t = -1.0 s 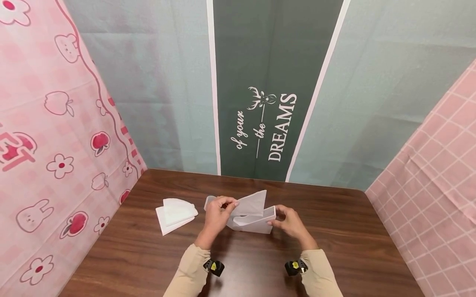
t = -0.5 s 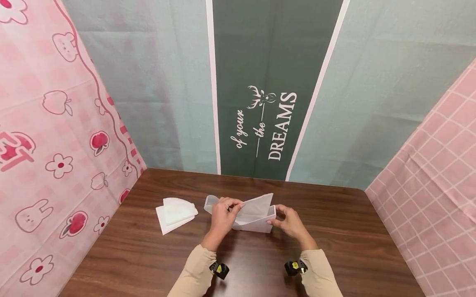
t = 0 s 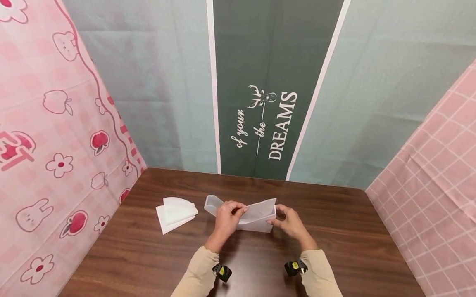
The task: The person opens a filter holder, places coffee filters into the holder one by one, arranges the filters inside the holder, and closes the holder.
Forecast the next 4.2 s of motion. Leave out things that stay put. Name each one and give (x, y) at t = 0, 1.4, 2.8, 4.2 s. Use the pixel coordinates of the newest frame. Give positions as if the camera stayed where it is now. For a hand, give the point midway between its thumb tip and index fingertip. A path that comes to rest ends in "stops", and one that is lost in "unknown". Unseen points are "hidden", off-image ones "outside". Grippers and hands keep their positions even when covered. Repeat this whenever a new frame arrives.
left hand: (252, 210) (253, 214) (257, 217) (238, 208)

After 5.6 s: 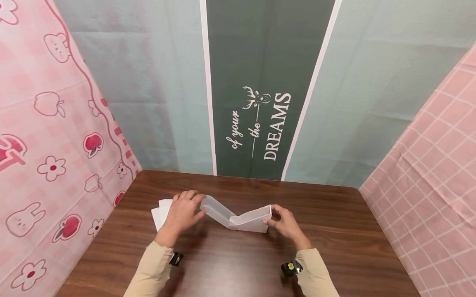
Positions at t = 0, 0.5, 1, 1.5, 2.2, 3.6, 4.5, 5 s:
white paper coffee filter: (164, 206) (164, 206) (164, 206) (178, 211) stops
left hand: (208, 205) (202, 206) (194, 206) (190, 208) (183, 207) (183, 207) (181, 209) (176, 202)

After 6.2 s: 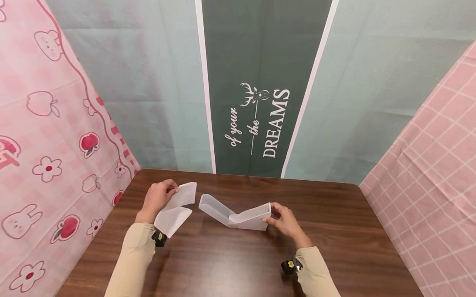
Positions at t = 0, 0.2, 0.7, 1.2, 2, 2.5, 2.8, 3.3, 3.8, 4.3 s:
white paper coffee filter: (182, 196) (183, 195) (183, 194) (187, 184) (194, 181) (199, 179) (204, 178) (213, 180) (222, 184) (229, 188)
left hand: (180, 191) (180, 191) (179, 191) (180, 182) (188, 180) (194, 179) (198, 178) (207, 180) (216, 183) (223, 187)

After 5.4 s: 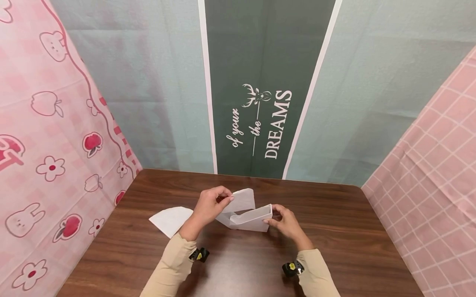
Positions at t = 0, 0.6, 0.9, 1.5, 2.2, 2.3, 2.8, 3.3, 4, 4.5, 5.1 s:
white paper coffee filter: (240, 201) (245, 203) (247, 202) (247, 203) (250, 205) (250, 206) (252, 209) (254, 210) (256, 212) stops
left hand: (236, 200) (240, 203) (240, 202) (241, 202) (245, 203) (246, 204) (248, 207) (250, 208) (253, 210) stops

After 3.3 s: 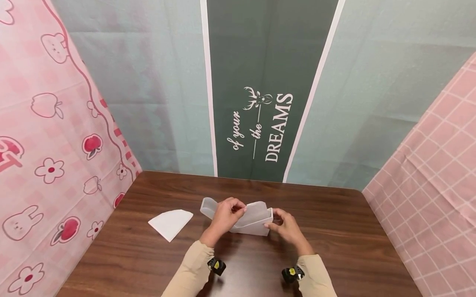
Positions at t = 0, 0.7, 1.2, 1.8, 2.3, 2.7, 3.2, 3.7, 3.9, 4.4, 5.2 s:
left hand: (251, 212) (254, 214) (253, 215) (255, 215) (255, 215) (256, 216) (252, 216) (244, 216) (239, 216) (230, 214) (216, 208)

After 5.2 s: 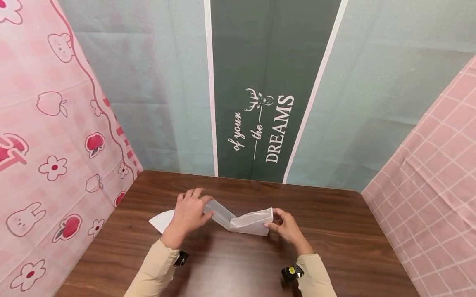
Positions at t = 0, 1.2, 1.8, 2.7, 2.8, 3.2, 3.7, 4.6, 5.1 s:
white paper coffee filter: (164, 222) (164, 222) (164, 222) (174, 224) (174, 225) (177, 224) stops
left hand: (216, 208) (202, 209) (197, 209) (187, 210) (186, 210) (181, 214) (176, 216) stops

